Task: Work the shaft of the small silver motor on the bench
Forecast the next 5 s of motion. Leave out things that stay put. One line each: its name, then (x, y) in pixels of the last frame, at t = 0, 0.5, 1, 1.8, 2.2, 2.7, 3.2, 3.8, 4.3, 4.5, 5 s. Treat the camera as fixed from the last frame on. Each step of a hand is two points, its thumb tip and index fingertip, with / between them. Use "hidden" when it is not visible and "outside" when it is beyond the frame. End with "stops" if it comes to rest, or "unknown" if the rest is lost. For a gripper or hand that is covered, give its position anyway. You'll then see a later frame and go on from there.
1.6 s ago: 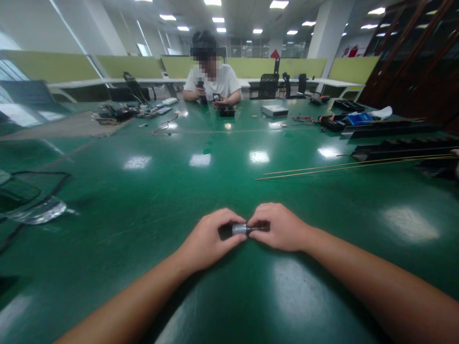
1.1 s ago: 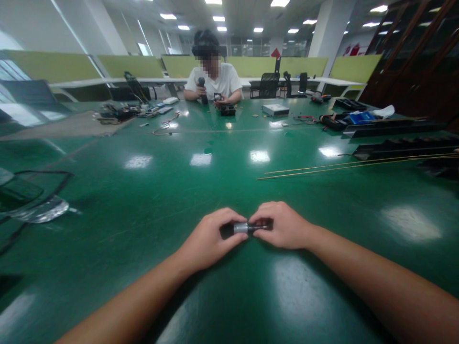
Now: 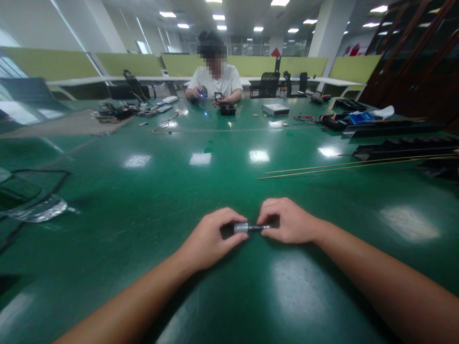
small dark metal ring: (260, 227) (262, 227) (271, 223) (257, 226) (249, 227) (250, 228) (251, 228) (260, 228) (268, 226) stops
right hand: (265, 233)/(261, 230) (267, 232)/(263, 230) (274, 228)/(270, 225) (253, 233)/(249, 231) (253, 232)/(248, 229) (254, 234)/(249, 230) (258, 233)/(253, 230) (265, 233)/(261, 230) (270, 233)/(267, 229) (276, 229)/(273, 224) (273, 232)/(269, 227)

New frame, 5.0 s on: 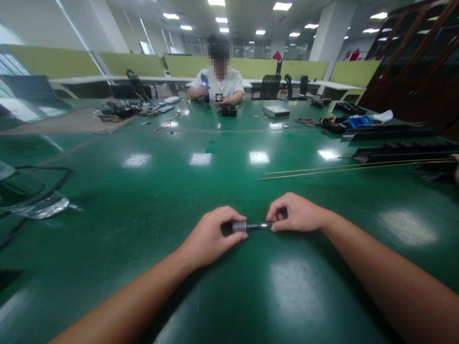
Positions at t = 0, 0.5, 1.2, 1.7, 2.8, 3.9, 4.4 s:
small dark metal ring: (270, 225) (250, 229) (249, 227) (252, 227) (261, 228) (249, 228) (250, 226)
right hand: (273, 232)/(269, 226) (252, 234)/(248, 231) (254, 235)/(250, 230) (257, 233)/(253, 229) (267, 233)/(262, 231) (253, 232)/(250, 229) (252, 231)/(250, 228)

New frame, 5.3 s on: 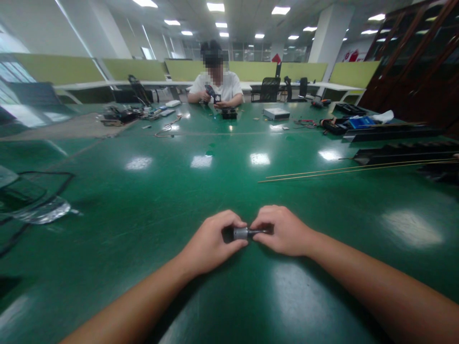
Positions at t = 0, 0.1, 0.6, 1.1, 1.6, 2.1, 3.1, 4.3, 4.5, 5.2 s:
small dark metal ring: (251, 233) (251, 233) (255, 233) (259, 232) (263, 232) (273, 226) (250, 231) (257, 230) (259, 228) (272, 221)
right hand: (256, 238)/(253, 235) (256, 238)/(253, 235) (260, 238)/(255, 235) (265, 238)/(259, 234) (269, 237)/(263, 233) (277, 232)/(272, 225) (253, 239)/(250, 235) (260, 236)/(258, 233) (262, 233)/(260, 231) (274, 226)/(274, 221)

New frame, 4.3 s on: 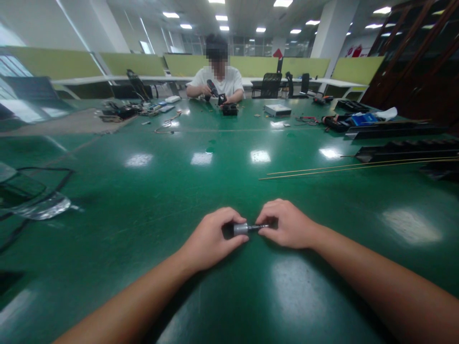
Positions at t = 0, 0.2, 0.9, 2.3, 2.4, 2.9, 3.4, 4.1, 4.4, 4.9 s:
small dark metal ring: (257, 227) (259, 225) (273, 219) (251, 226) stops
right hand: (260, 233)/(258, 230) (262, 230)/(260, 228) (274, 223)/(274, 219) (253, 229)/(250, 227) (252, 230)/(250, 227) (253, 229)/(250, 227) (254, 230)/(250, 228) (254, 231)/(250, 228) (255, 230)/(251, 228) (257, 229)/(254, 227)

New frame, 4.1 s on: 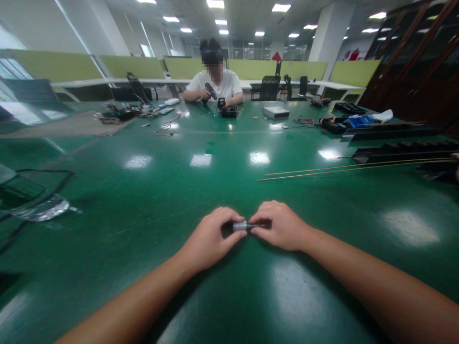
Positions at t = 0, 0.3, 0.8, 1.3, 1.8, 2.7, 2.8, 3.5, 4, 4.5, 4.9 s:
small dark metal ring: (250, 226) (249, 226) (252, 225) (256, 221) (270, 212) (249, 226) (248, 227) (249, 227) (252, 226) (258, 225) (270, 217)
right hand: (252, 231)/(248, 229) (253, 231)/(249, 229) (255, 229)/(252, 227) (260, 225)/(257, 223) (271, 216)/(269, 215) (252, 232)/(249, 229) (251, 232)/(248, 230) (252, 232)/(249, 230) (255, 230)/(251, 228) (261, 229)/(257, 226) (273, 222)/(270, 219)

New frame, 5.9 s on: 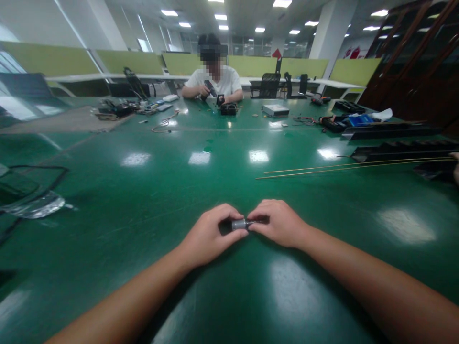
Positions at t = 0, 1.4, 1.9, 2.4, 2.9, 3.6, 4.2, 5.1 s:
small dark metal ring: (247, 224) (248, 224) (254, 221) (269, 212) (261, 217) (248, 224) (248, 224) (270, 218)
right hand: (250, 227)/(246, 223) (251, 229)/(250, 226) (256, 226)/(255, 224) (270, 217)/(270, 215) (263, 223)/(263, 220) (249, 229)/(247, 227) (251, 228)/(250, 226) (271, 222)/(271, 218)

